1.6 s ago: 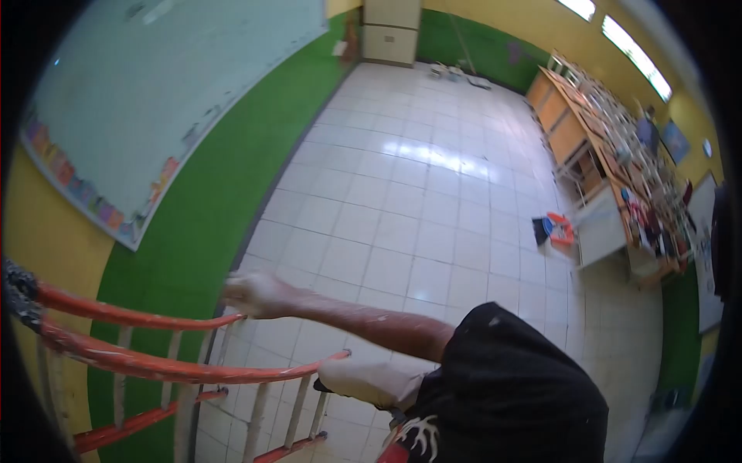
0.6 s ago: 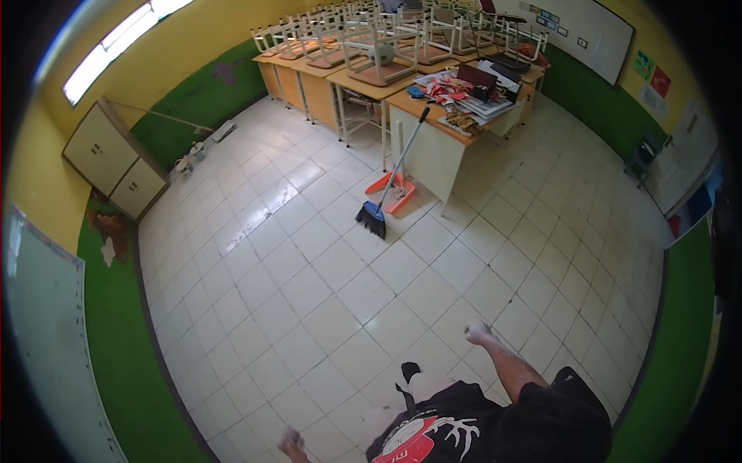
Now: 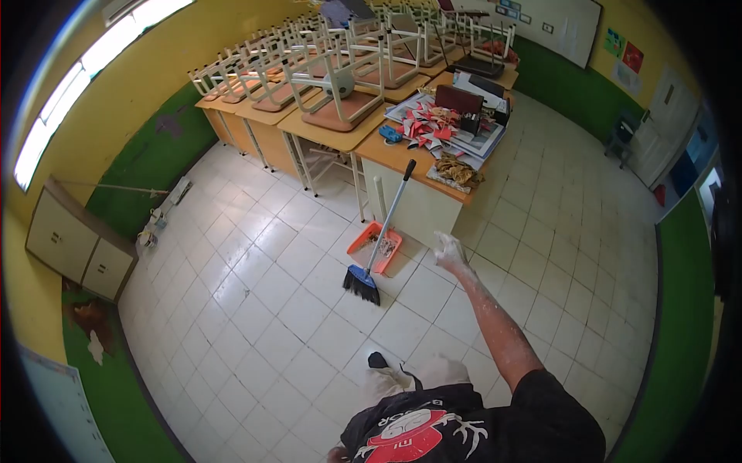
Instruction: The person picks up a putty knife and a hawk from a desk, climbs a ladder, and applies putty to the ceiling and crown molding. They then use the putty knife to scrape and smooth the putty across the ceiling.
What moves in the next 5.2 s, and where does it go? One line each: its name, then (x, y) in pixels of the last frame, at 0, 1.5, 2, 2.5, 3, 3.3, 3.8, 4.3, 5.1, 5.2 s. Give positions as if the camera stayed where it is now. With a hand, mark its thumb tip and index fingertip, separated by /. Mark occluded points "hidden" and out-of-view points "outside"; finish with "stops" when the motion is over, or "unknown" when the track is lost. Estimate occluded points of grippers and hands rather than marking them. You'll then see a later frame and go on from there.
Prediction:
flat rectangular putty-stained plate: (446, 181) (474, 132) (514, 308) (352, 406) outside hidden hidden hidden hidden hidden
small curved putty-covered scraper: hidden (445, 162) (496, 255) (495, 307) (536, 446) outside hidden hidden hidden hidden
left hand: (345, 441)/(343, 441) (443, 158)/(444, 165) (495, 251)/(503, 258) (492, 317)/(496, 314) (524, 418)/(526, 412) outside unknown
right hand: (437, 250)/(435, 235) (488, 148)/(491, 151) (485, 327)/(491, 331) (353, 407)/(339, 394) outside outside unknown

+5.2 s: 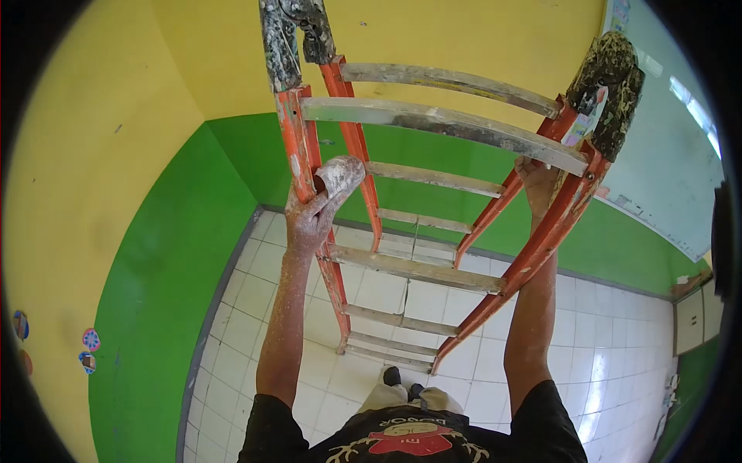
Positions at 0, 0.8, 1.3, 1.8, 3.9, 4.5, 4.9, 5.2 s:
orange folding stepladder: (429, 214) (425, 188) stops
flat rectangular putty-stained plate: (562, 174) (567, 205) hidden (569, 30) hidden (552, 40) (556, 45) (567, 64)
small curved putty-covered scraper: (340, 177) (340, 206) outside outside (324, 19) (331, 6) stops
left hand: (333, 194)/(330, 180) (338, 223)/(327, 206) outside outside (340, 4)/(328, 27) outside/(319, 12) (337, 2)/(323, 23) (338, 2)/(329, 21)
right hand: (566, 163)/(546, 142) (581, 169)/(570, 151) (620, 13)/(618, 4) (582, 33)/(566, 27) (568, 31)/(577, 44) (568, 41)/(554, 38) (578, 49)/(562, 43) (583, 65)/(568, 65)

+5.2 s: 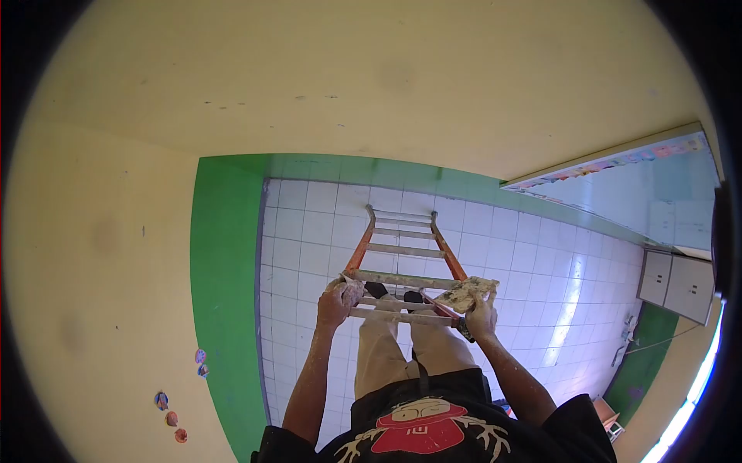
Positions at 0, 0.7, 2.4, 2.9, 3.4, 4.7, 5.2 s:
flat rectangular putty-stained plate: (467, 295) (466, 295) (451, 205) hidden hidden hidden hidden
right hand: (470, 306)/(471, 290) (459, 309)/(467, 291) (426, 200)/(434, 198) unknown

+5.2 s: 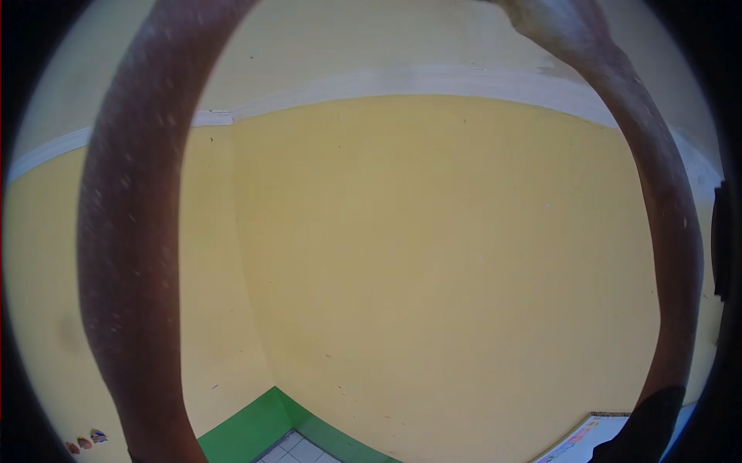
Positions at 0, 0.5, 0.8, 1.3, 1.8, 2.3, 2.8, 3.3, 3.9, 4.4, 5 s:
flat rectangular putty-stained plate: (473, 4) (456, 11) (446, 16) (461, 31) (465, 45) (471, 55) (459, 56) (457, 85) (459, 89) (469, 82) (464, 80)
small curved putty-covered scraper: (345, 56) (373, 14) outside (386, 11) (395, 18) hidden hidden hidden hidden hidden hidden

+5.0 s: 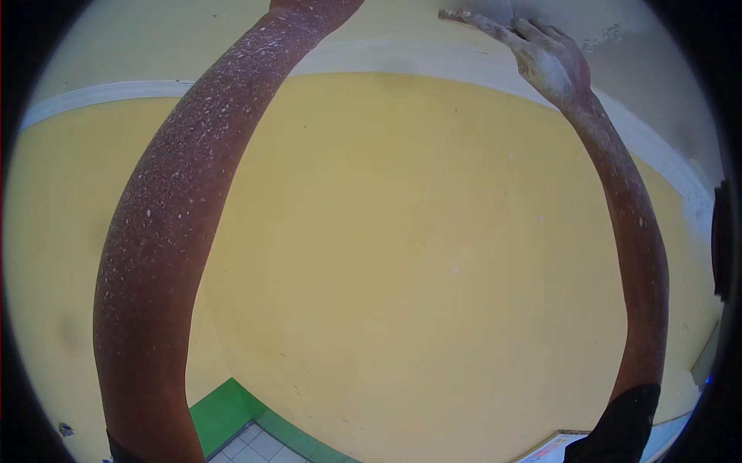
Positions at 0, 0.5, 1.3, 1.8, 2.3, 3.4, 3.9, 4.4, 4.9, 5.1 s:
flat rectangular putty-stained plate: (489, 27) (488, 25) (495, 42) (484, 39) (479, 24) outside outside outside outside outside
small curved putty-covered scraper: hidden hidden hidden hidden hidden outside (351, 47) (365, 57) (376, 78) (389, 96)
left hand: outside outside outside outside outside (390, 32)/outside (358, 72)/(382, 30) (372, 81)/(400, 39) (387, 104)/(418, 57) (396, 118)/(426, 72)
right hand: (527, 41)/(490, 17) (521, 42)/(494, 21) (522, 55)/(491, 33) (517, 51)/(476, 26) (511, 39)/(473, 12) outside outside outside outside outside

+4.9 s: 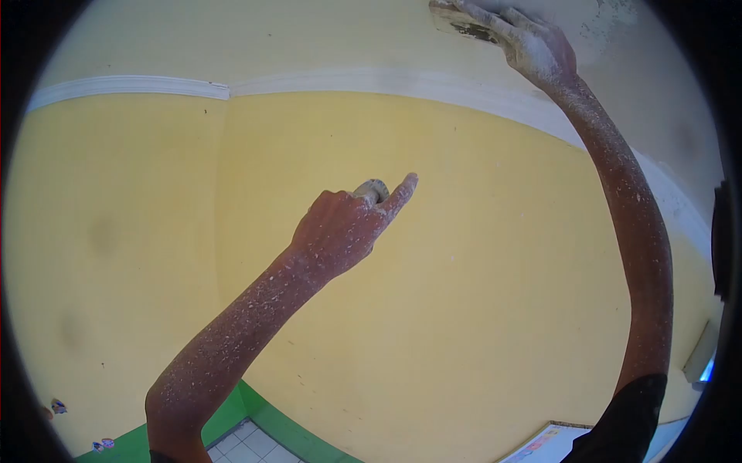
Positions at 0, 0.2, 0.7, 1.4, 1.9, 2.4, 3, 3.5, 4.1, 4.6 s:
flat rectangular putty-stained plate: (475, 21) (509, 22) (519, 57) (532, 71) (539, 77) (544, 63) (564, 68) (566, 60) (628, 144) (577, 206)
small curved putty-covered scraper: (371, 193) (381, 206) (420, 208) (417, 266) (387, 276) (396, 301) (407, 321) (398, 304) (382, 354) (404, 398)
left hand: (378, 215)/(408, 176) (385, 224)/(414, 186) (427, 240)/(446, 187) (428, 293)/(444, 248) (407, 312)/(419, 269) (410, 326)/(421, 285) (423, 341)/(429, 300) (415, 325)/(419, 284) (393, 345)/(374, 319) (408, 386)/(395, 358)
right hand: (507, 30)/(476, 5) (530, 35)/(507, 4) (546, 69)/(516, 44) (564, 90)/(528, 62) (570, 94)/(542, 64) (571, 84)/(543, 57) (588, 86)/(565, 64) (591, 81)/(563, 57) (627, 160)/(638, 149) (586, 201)/(586, 199)

